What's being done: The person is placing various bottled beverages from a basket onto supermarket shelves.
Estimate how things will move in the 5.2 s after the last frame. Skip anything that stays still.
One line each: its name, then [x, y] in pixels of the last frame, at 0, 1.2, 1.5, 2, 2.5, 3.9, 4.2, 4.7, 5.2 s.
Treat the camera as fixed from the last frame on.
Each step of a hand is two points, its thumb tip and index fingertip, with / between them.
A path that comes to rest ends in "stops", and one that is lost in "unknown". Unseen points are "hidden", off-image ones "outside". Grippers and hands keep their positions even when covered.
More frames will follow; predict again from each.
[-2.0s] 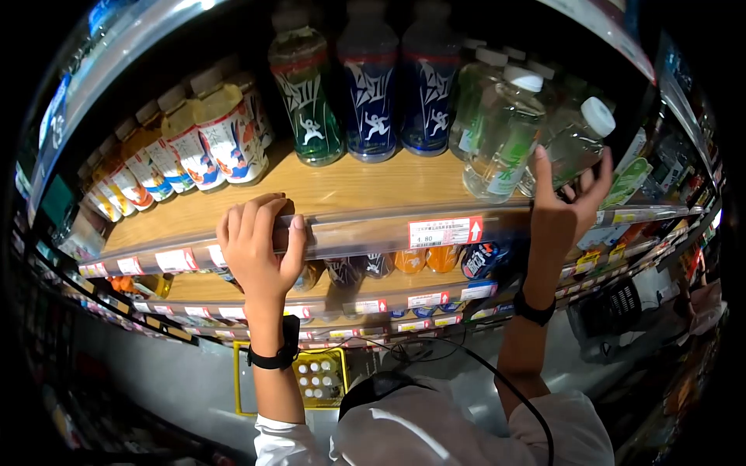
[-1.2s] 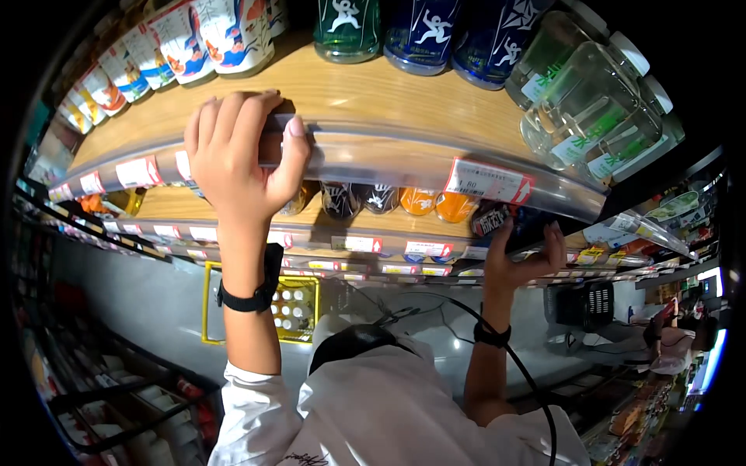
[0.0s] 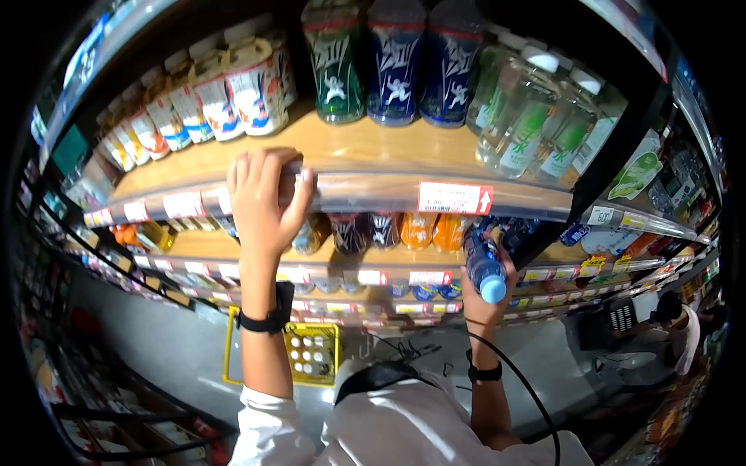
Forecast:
dark blue bottle with light blue cap: [484, 263] [489, 266] [495, 262] [494, 263] [510, 276] [499, 284] [467, 300] [442, 320] [447, 314]
left hand: [308, 170]/[294, 154] [351, 237]/[309, 192] [365, 279]/[330, 241] [374, 299]/[352, 270] [267, 208]/[223, 183] [313, 241]/[275, 186] [347, 280]/[317, 241] [330, 223]/[294, 182] [322, 209]/[284, 179]
right hand: [463, 268]/[498, 249] [466, 267]/[506, 250] [477, 260]/[514, 246] [476, 264]/[515, 246] [488, 274]/[535, 259] [482, 283]/[531, 258] [452, 312]/[496, 261] [421, 337]/[456, 285] [426, 332]/[459, 284]

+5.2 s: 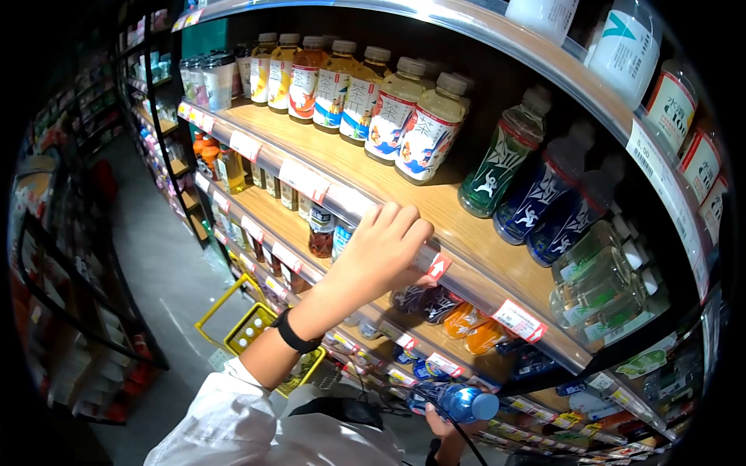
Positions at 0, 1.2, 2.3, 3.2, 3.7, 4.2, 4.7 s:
dark blue bottle with light blue cap: [452, 401] [459, 376] [417, 398] [310, 394] [382, 414] [528, 397] [538, 362]
left hand: [428, 273]/[421, 234] [418, 399]/[433, 339] [381, 398]/[401, 388] [299, 393]/[351, 424] [358, 444]/[365, 405] [388, 418]/[396, 390] [350, 390]/[351, 372]
right hand: [426, 405]/[473, 382] [419, 394]/[469, 362] [448, 372]/[431, 360] [349, 404]/[366, 375] [364, 423]/[378, 397] [484, 386]/[524, 379] [505, 361]/[540, 358]

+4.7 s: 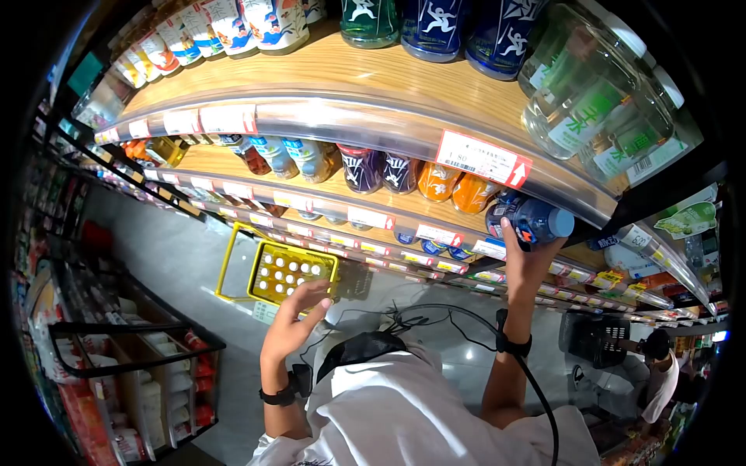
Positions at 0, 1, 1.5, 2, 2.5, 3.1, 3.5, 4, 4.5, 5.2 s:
dark blue bottle with light blue cap: [527, 220] [399, 234] stops
orange drink bottle: [476, 190] [474, 191] [478, 195] [400, 242] [319, 286] [404, 253] [487, 217] [479, 195] stops
left hand: [330, 302]/[328, 281] [248, 272]/[255, 257] [268, 280]/[274, 263] [317, 308]/[313, 254] [284, 320]/[315, 310] [285, 284]/[285, 260] [267, 281]/[269, 267] [264, 285]/[264, 270] [273, 290]/[274, 274] [268, 289]/[269, 275]
right hand: [505, 219]/[551, 209] [495, 153]/[517, 151] [453, 193]/[502, 181] [388, 253]/[456, 222] [332, 260]/[345, 228] [372, 273]/[410, 233] [458, 224]/[511, 207] [463, 186]/[511, 174] [475, 186]/[504, 173] [438, 230]/[447, 235]

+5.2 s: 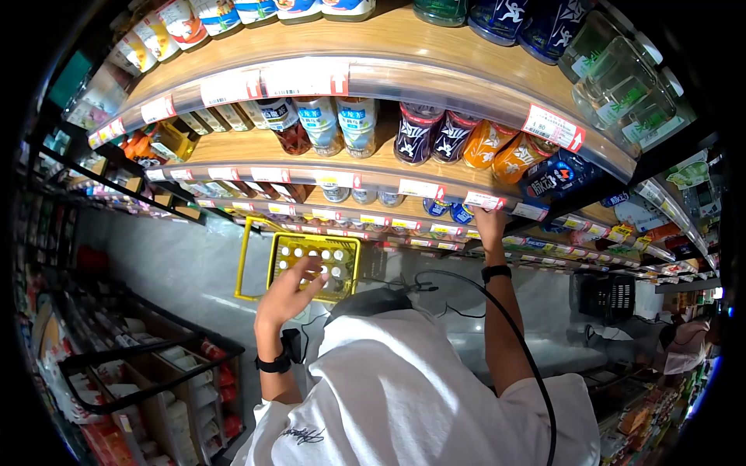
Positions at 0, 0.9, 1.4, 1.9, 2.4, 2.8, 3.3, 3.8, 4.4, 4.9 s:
blue Mizone bottle with blue cap: [464, 213] [462, 242] [408, 247] [401, 248] [448, 239] [459, 224] [464, 212] [459, 211] hidden hidden
left hand: [326, 274]/[320, 259] [345, 271]/[336, 252] [356, 287]/[360, 247] [355, 298]/[354, 258] [344, 248]/[344, 232] [323, 250]/[321, 238] [326, 254]/[324, 243] [329, 263]/[325, 249] [328, 270]/[322, 258] [330, 269]/[325, 260]
right hand: [472, 199]/[479, 203] [462, 242]/[484, 221] [459, 220]/[458, 199] [429, 251]/[432, 208] [443, 261]/[455, 223] [458, 240]/[468, 212] [466, 211]/[482, 200] [464, 205]/[478, 189] [433, 200]/[454, 185] [429, 225]/[444, 203]

